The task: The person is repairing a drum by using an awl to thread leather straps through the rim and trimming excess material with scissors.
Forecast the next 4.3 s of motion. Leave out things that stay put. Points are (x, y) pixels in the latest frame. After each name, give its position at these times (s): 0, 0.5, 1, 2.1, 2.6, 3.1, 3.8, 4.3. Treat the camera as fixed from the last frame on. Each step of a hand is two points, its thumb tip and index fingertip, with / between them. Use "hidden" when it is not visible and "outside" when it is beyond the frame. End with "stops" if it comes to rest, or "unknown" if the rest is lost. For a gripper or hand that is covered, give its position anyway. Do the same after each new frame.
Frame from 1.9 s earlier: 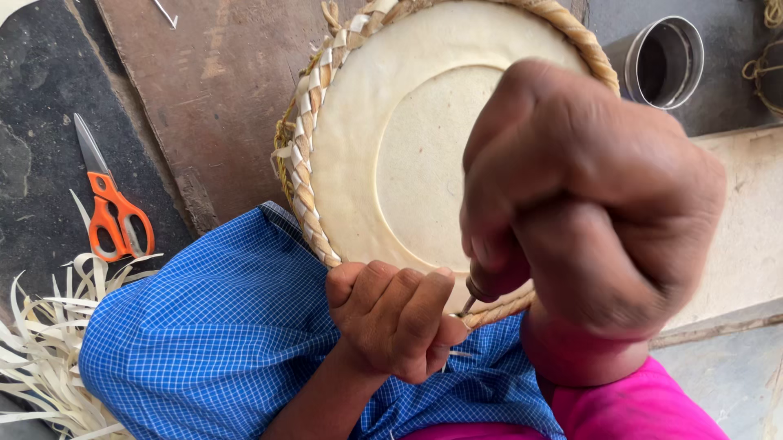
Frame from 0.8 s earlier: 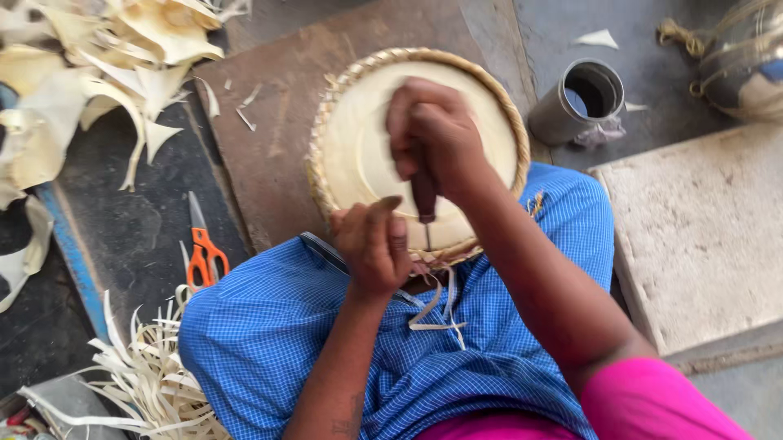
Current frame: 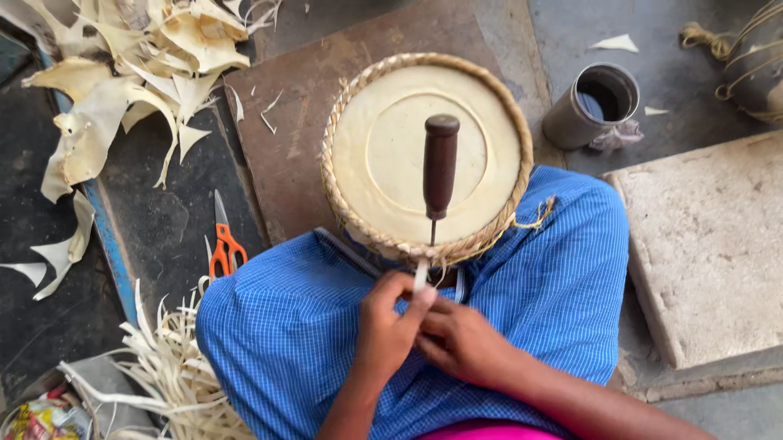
wooden-handled awl: (438, 175) (438, 175) (438, 175) (424, 179) (423, 188) (421, 171) (438, 175) (438, 175)
pale leather strap: (421, 279) (424, 324) (422, 334) (419, 302) (420, 301) (417, 299) (427, 300) (427, 292)
left hand: (425, 289)/(420, 295) (409, 297)/(423, 291) (463, 332)/(462, 292) (434, 284)/(433, 278) (429, 277)/(427, 273) (434, 275)/(427, 273) (437, 272)/(432, 277) (431, 264)/(412, 260)
right hand: (419, 340)/(420, 329) (488, 313)/(485, 308) (463, 329)/(459, 322) (396, 125)/(400, 95) (395, 119)/(389, 110) (398, 151)/(410, 115) (445, 274)/(447, 261) (468, 260)/(477, 254)

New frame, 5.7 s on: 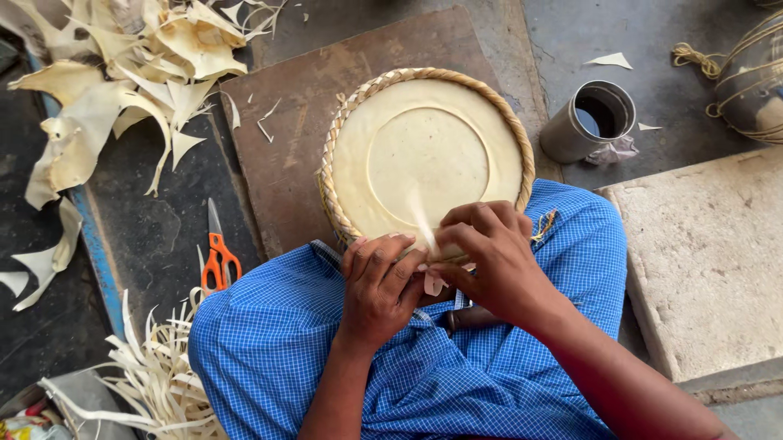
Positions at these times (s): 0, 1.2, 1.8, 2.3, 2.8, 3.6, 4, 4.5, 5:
wooden-handled awl: (480, 317) (487, 323) (732, 164) (625, 103) (612, 148) (399, 166) (414, 190) (433, 224) (430, 203)
drum with braided rim: (427, 169) (423, 172) (424, 178) (417, 180) (421, 181) (413, 175) (415, 177) (418, 183) (422, 172)
pale leather strap: (423, 229) (415, 149) stops
pale leather strap: (458, 328) (458, 328) (458, 328) (458, 328) (458, 328) (458, 328) (458, 328) (458, 328) (441, 347)
left hand: (425, 272)/(424, 249) (432, 274)/(422, 258) (432, 274)/(425, 265) (431, 265)/(424, 257) (415, 271)/(412, 269) (398, 226)/(394, 206) (392, 229)/(391, 213) (400, 241)/(396, 226) (441, 301)/(436, 312)
right hand: (438, 269)/(442, 239) (472, 331)/(467, 314) (669, 183)/(710, 145) (612, 106)/(634, 86) (634, 102)/(626, 93) (376, 97)/(374, 134) (390, 133)/(405, 158) (417, 176)/(421, 193) (442, 345)/(438, 352)

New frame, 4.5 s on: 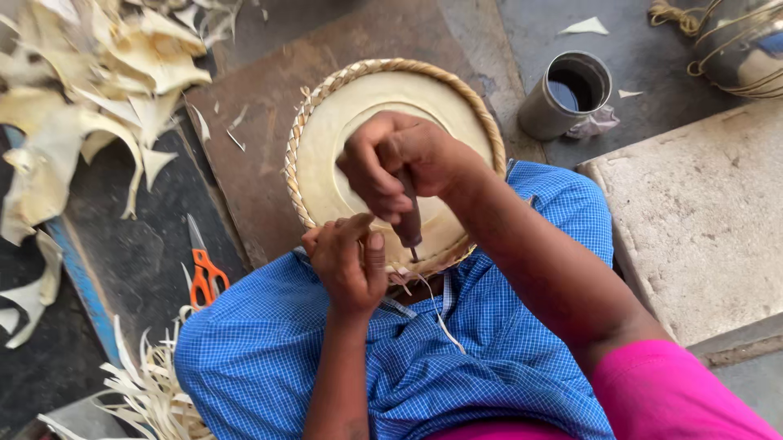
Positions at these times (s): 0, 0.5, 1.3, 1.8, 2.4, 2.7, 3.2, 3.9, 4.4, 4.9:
wooden-handled awl: (406, 214) (403, 191) (403, 191) (403, 191) (403, 191) (403, 191) (403, 191) (401, 185) (479, 274) (510, 366)
drum with braided rim: (395, 169) (399, 157) (399, 157) (399, 157) (399, 157) (399, 157) (399, 157) (410, 158) stops
pale leather strap: (440, 318) (437, 332) (429, 309) (417, 299) (426, 296) (426, 294) (424, 288) (445, 288) (443, 276) (441, 265)
left hand: (375, 234)/(371, 219) (428, 288)/(425, 299) (449, 315)/(443, 293) (412, 287)/(413, 279) (425, 282)/(426, 277) (431, 281)/(430, 278) (427, 278)/(421, 271) (431, 267)/(442, 249) (437, 259)/(453, 241) (437, 257)/(428, 247)
right hand: (380, 167)/(386, 185) (433, 331)/(430, 338) (455, 311)/(453, 300) (460, 291)/(468, 289) (455, 286)/(450, 265) (449, 278)/(449, 260) (412, 195)/(425, 138) (383, 182)/(389, 128) (522, 292)/(493, 274) (449, 256)/(451, 229)

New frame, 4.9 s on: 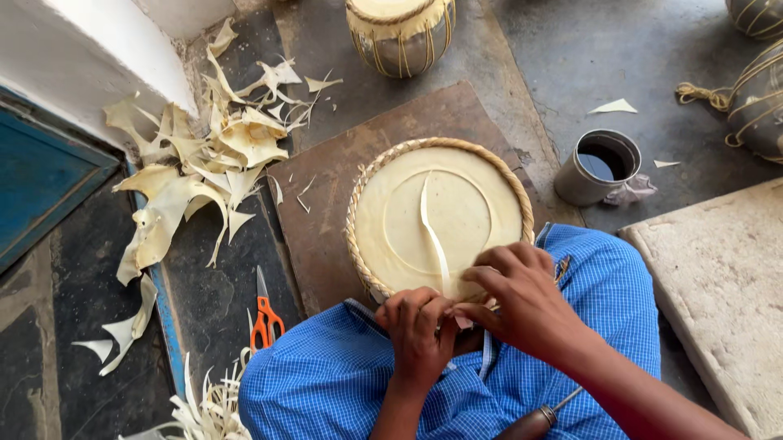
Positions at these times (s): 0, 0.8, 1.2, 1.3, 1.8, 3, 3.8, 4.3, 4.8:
wooden-handled awl: (533, 424) (533, 424) (533, 424) (533, 424) outside (481, 255) (516, 318) (564, 389) (531, 384)
drum with braided rim: (440, 229) (446, 229) (434, 232) (432, 235) (435, 235) (410, 217) (400, 213) (397, 221) (394, 219)
pale leather strap: (462, 320) (508, 325) (494, 307) (491, 285) (453, 245) stops
left hand: (460, 313)/(450, 302) (465, 311)/(451, 307) (466, 314)/(454, 314) (470, 315)/(459, 314) (466, 326)/(455, 312) (453, 322)/(439, 302) (456, 312)/(442, 295) (468, 315)/(448, 302) (476, 322)/(440, 304)
right hand: (469, 312)/(470, 286) (463, 305)/(462, 290) (458, 284)/(460, 276) (467, 267)/(466, 262) outside/(494, 426) (544, 251)/(545, 233) (565, 358)/(533, 306) (586, 433)/(556, 370) (548, 417)/(536, 360)

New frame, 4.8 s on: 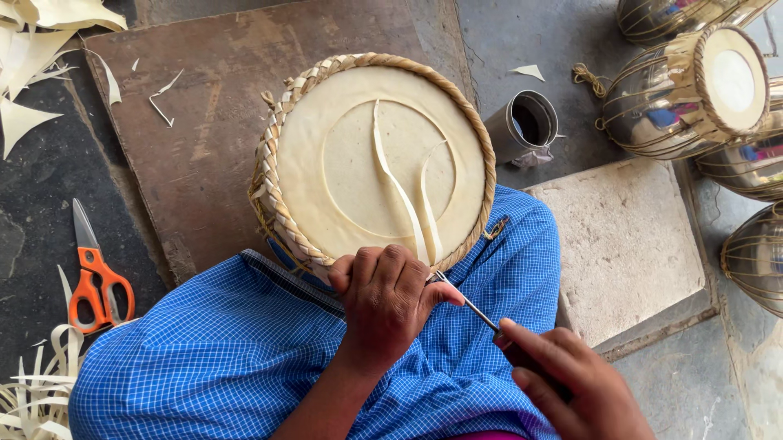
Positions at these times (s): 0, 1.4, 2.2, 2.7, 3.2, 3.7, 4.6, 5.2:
wooden-handled awl: (524, 354) (539, 332) (588, 331) (552, 331) (541, 325) (492, 330) (538, 364) (583, 372)
drum with braided rim: (377, 169) (402, 180) (416, 175) (409, 175) (426, 167) (463, 180) (467, 199) (467, 199)
pale leather strap: (399, 189) (399, 189) (399, 189) (399, 189) (399, 189) (399, 189) (450, 288) (458, 285)
left hand: (468, 294)/(424, 275) (479, 292)/(432, 274) (477, 294)/(431, 273) (478, 295)/(434, 274) (479, 289)/(434, 272) (457, 257)/(422, 235) (447, 264)/(454, 259) (514, 321)/(498, 315)
right hand: (518, 378)/(510, 327) (517, 343)/(495, 301) (528, 341)/(497, 299) (516, 340)/(494, 295) (505, 336)/(494, 286) (474, 316)/(445, 290) (466, 306)/(450, 312) (493, 337)/(466, 302)

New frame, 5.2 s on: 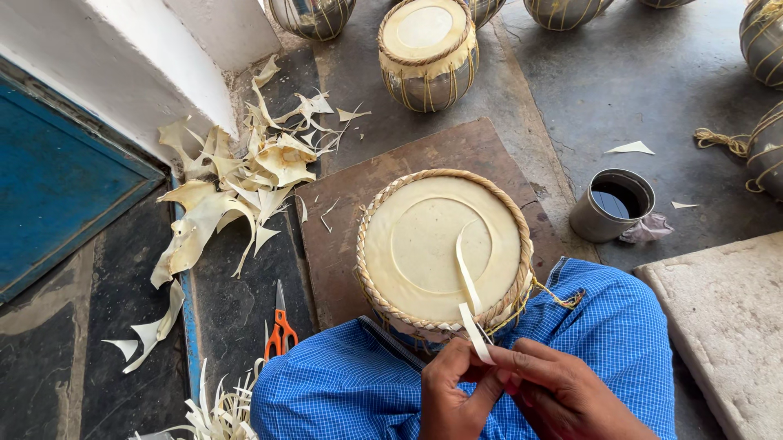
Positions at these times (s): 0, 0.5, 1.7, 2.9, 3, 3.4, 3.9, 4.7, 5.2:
wooden-handled awl: (526, 397) (515, 392) (497, 391) hidden hidden hidden hidden (564, 413) (564, 413)
drum with braided rim: (444, 254) (444, 254) (444, 254) (421, 257) (422, 256) (417, 248) (427, 246) (444, 252) (444, 249)
pale leather strap: (476, 336) (436, 303) (435, 293) (448, 321) (454, 323) (463, 345) (466, 363) (460, 369) (479, 369)
left hand: (510, 365)/(499, 360) (453, 317)/(444, 320) (442, 312)/(433, 317) (450, 330)/(444, 327) (448, 329)/(443, 325) (449, 325)/(442, 320) (448, 336)/(444, 331) (452, 341)/(446, 333) (454, 339)/(447, 332)
right hand: (512, 389)/(482, 351) (513, 396)/(514, 336) (490, 407)/(481, 358) (482, 393)/(476, 352) (463, 366)/(461, 334) (485, 371)/(491, 366) (476, 371)/(475, 388) (473, 381)/(470, 380) (538, 369)/(536, 355)

